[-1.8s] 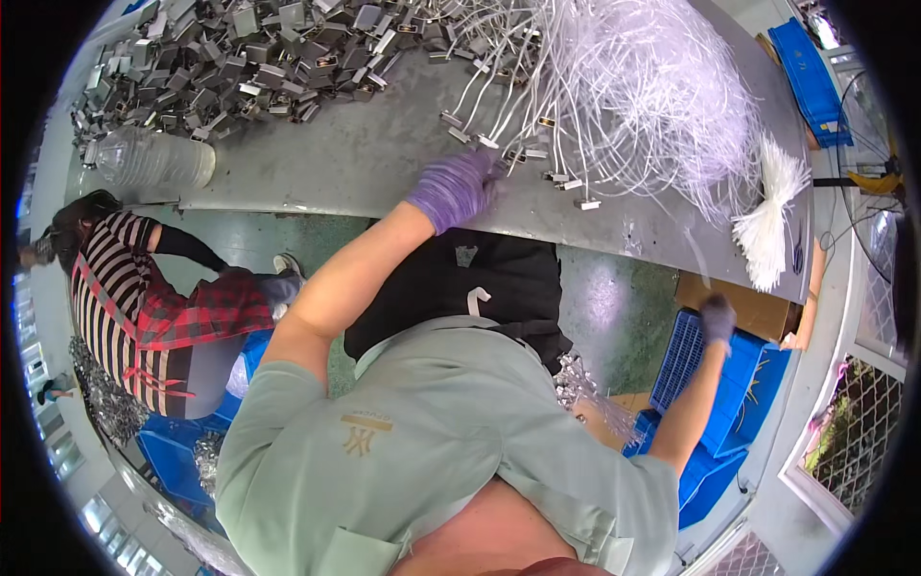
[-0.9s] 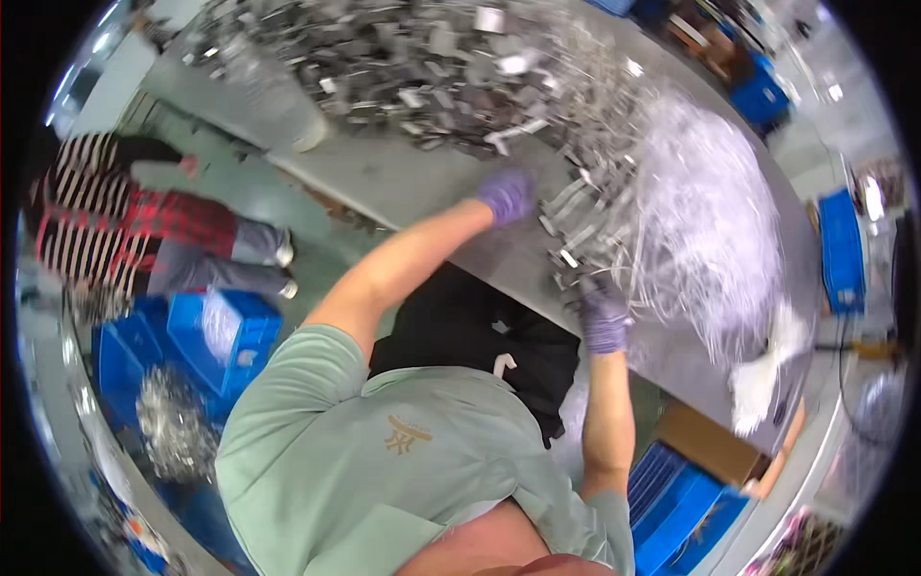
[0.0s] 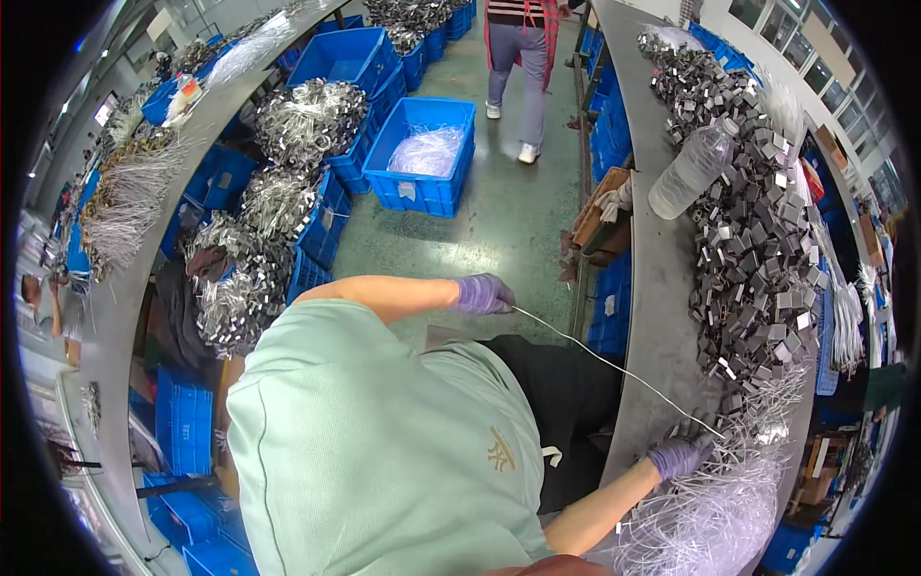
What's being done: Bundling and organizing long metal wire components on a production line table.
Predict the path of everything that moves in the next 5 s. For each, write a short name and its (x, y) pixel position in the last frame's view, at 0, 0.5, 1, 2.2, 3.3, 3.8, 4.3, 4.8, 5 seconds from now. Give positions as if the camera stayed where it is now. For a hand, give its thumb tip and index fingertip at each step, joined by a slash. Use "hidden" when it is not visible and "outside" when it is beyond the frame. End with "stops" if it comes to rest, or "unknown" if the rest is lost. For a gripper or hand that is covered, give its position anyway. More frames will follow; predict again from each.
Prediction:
long wire with metal end piece: (622, 370) (622, 374) (621, 373) (657, 404) (712, 434) (716, 423) hidden hidden hidden
left hand: (508, 314)/(512, 312) (515, 309)/(527, 307) (515, 313)/(526, 312) (556, 324)/(559, 325) (610, 366)/(586, 358) (673, 379)/(652, 401) (637, 389)/(641, 387) (621, 380)/(621, 381) (636, 390)/(637, 388)
right hand: (716, 431)/(715, 424) (729, 456)/(728, 446) (729, 439)/(727, 431) (682, 418)/(684, 418) (666, 396)/(659, 397) (656, 391)/(644, 394) (662, 541)/(660, 541) outside outside

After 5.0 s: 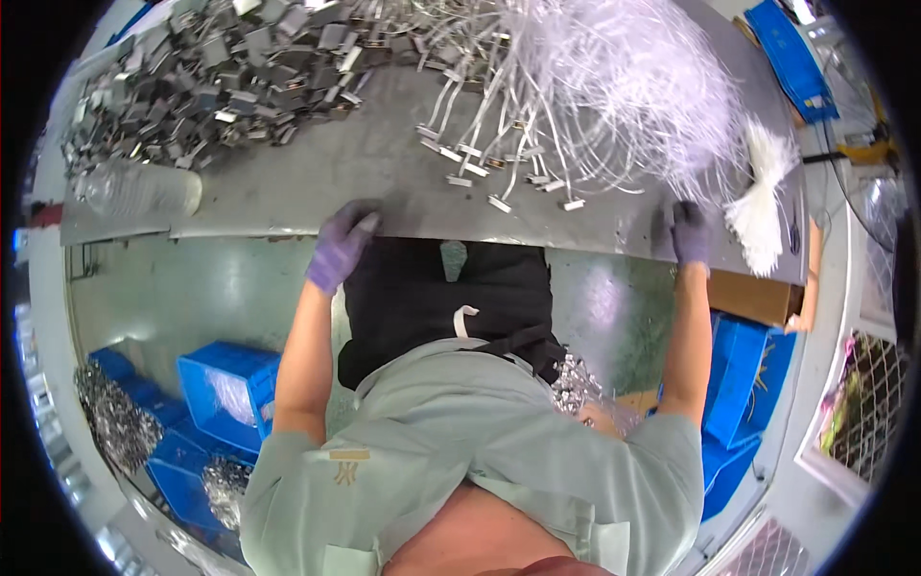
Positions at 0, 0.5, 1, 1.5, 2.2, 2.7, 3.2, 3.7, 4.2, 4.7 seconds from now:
long wire with metal end piece: hidden hidden (456, 69) (402, 81) (397, 82) (401, 89) (356, 170) (386, 188) (392, 193) (404, 167)
left hand: (371, 217)/(374, 207) (429, 87)/(424, 69) (420, 103)/(424, 91) (382, 129)/(375, 116) (370, 133)/(371, 118) (372, 157)/(372, 145) (312, 320)/(330, 310) (306, 353)/(316, 346) (306, 347)/(315, 339) (323, 287)/(344, 281)
right hand: (675, 204)/(674, 202) (633, 194)/(629, 183) (634, 174)/(625, 168) (593, 199)/(596, 200) (756, 281)/(736, 267) (652, 210)/(649, 208) (421, 182)/(411, 178) (491, 63)/(487, 59) (467, 87)/(457, 88) (403, 157)/(409, 161)

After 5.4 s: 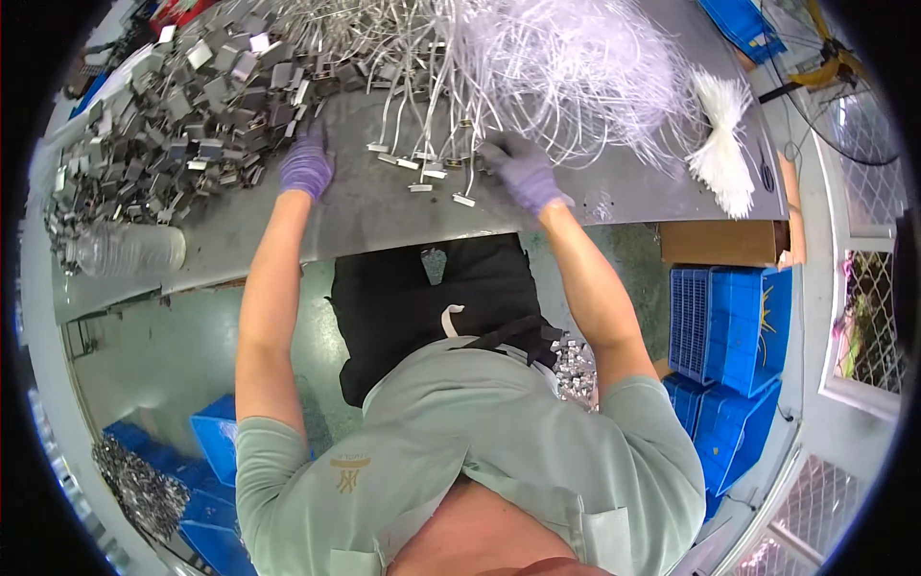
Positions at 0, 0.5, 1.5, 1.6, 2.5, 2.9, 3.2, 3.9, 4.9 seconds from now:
long wire with metal end piece: (319, 109) (328, 111) (331, 154) (332, 155) (343, 253) (335, 253) (344, 222) (383, 116) hidden
left hand: (327, 150)/(318, 114) (340, 159)/(337, 137) (335, 203)/(329, 195) (337, 207)/(330, 200) (323, 397)/(330, 413) (310, 389)/(315, 406) (309, 373)/(319, 389) (325, 245)/(332, 243) (363, 174)/(353, 158)
right hand: (484, 148)/(488, 144) (658, 169)/(662, 166) (693, 271)/(686, 268) (701, 263)/(693, 257) (347, 154)/(353, 147) (385, 101)/(380, 101) (356, 153)/(356, 156) (333, 228)/(346, 221) (649, 178)/(654, 179)

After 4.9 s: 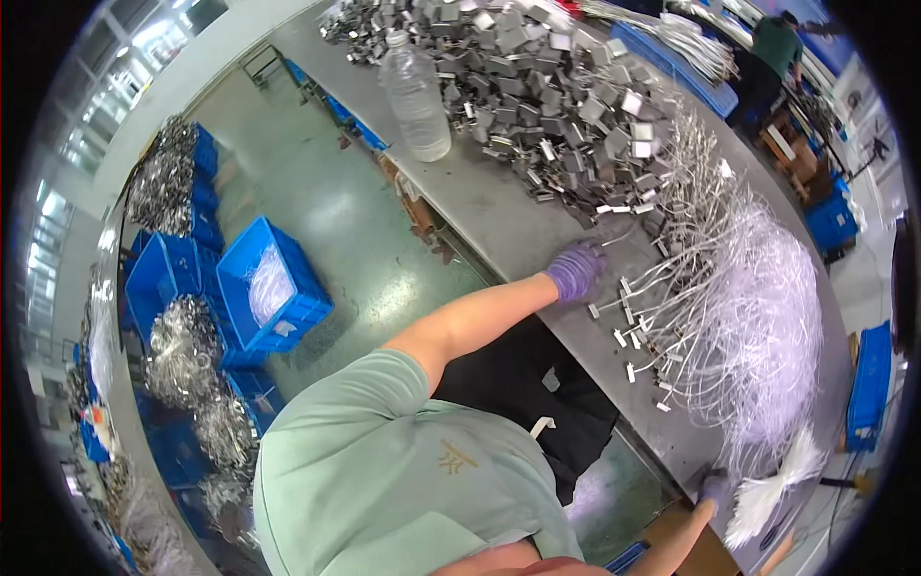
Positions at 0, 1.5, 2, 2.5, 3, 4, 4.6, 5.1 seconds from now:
long wire with metal end piece: (625, 235) (579, 268) (530, 299) (531, 295) (538, 301) (646, 299) hidden hidden
left hand: (595, 280)/(601, 264) (551, 308)/(564, 281) (411, 348)/(417, 355) (392, 330)/(392, 335) (396, 323)/(394, 332) (547, 322)/(543, 331) (605, 286)/(616, 249) (589, 245)/(608, 220)
right hand: (712, 469)/(712, 473) (635, 352)/(635, 341) (598, 263)/(599, 257) (670, 261)/(667, 253) (666, 270)/(658, 265) (602, 307)/(601, 315) (662, 300)/(677, 288) (718, 459)/(723, 457)

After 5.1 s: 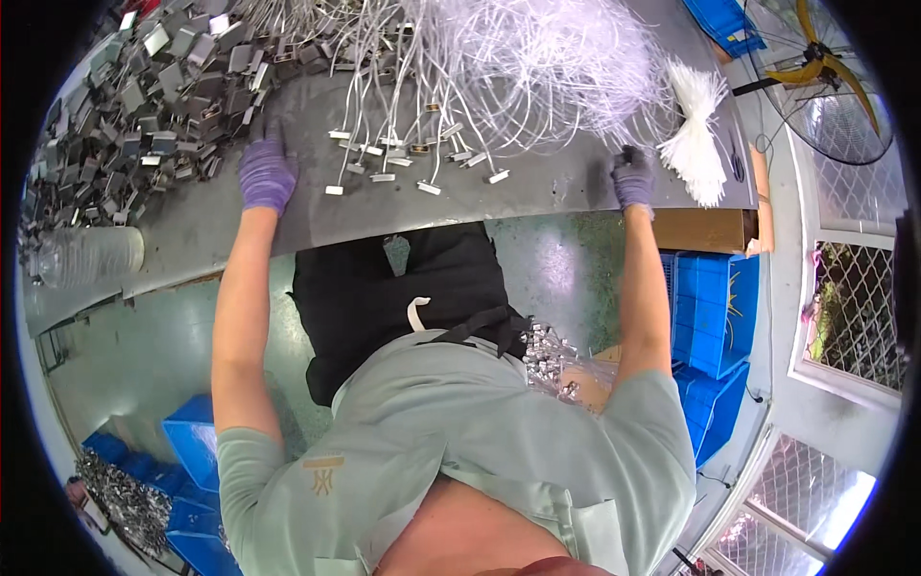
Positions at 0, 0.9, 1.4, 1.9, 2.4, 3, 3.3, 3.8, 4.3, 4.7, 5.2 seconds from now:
long wire with metal end piece: (265, 109) (267, 116) (264, 116) (266, 133) (275, 205) (290, 260) (298, 255) (293, 182) (298, 171) (347, 134) (331, 54)
left hand: (286, 150)/(276, 115) (273, 159)/(267, 149) (265, 166)/(256, 159) (260, 187)/(258, 185) (269, 327)/(285, 345) (289, 390)/(298, 406) (288, 386)/(296, 403) (287, 339)/(300, 358) (301, 308)/(313, 292) (282, 252)/(278, 215) (298, 169)/(288, 133)
right hand: (613, 155)/(617, 148) (625, 190)/(629, 189) (617, 214)/(616, 213) (718, 286)/(710, 281) (385, 208)/(373, 204) (331, 96)/(330, 95) (345, 103)/(340, 104) (279, 207)/(273, 207) (288, 209)/(284, 215) (293, 221)/(298, 217) (379, 134)/(373, 144)

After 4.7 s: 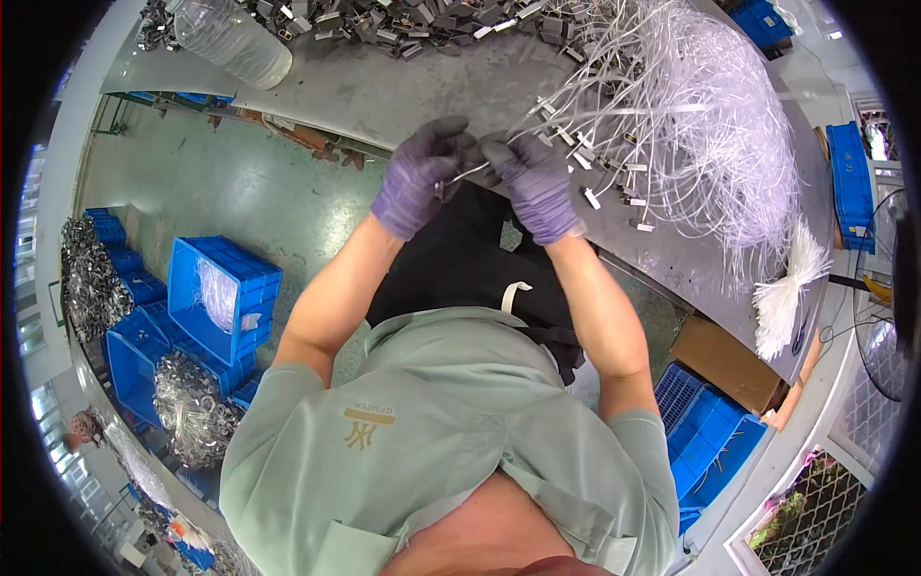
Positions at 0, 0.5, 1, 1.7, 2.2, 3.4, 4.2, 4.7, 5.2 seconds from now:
long wire with metal end piece: (590, 112) (608, 43) (569, 49) stops
long wire with metal end piece: hidden hidden (494, 30) (498, 29) (465, 59) (428, 161) (446, 172) (457, 173) (480, 157)
left hand: (458, 160)/(466, 127) (517, 105)/(522, 72) (472, 36)/(480, 34) (475, 29)/(480, 28) (464, 99)/(471, 108) (314, 285)/(315, 307) (330, 275)/(329, 300) (346, 261)/(343, 286) (354, 242)/(349, 267)
right hand: (492, 142)/(490, 142) (600, 130)/(585, 134) (664, 177)/(657, 155) (571, 160)/(552, 160) (533, 138)/(523, 129) (532, 81)/(522, 76) (569, 73)/(557, 75) (541, 102)/(533, 110) (560, 101)/(550, 101)

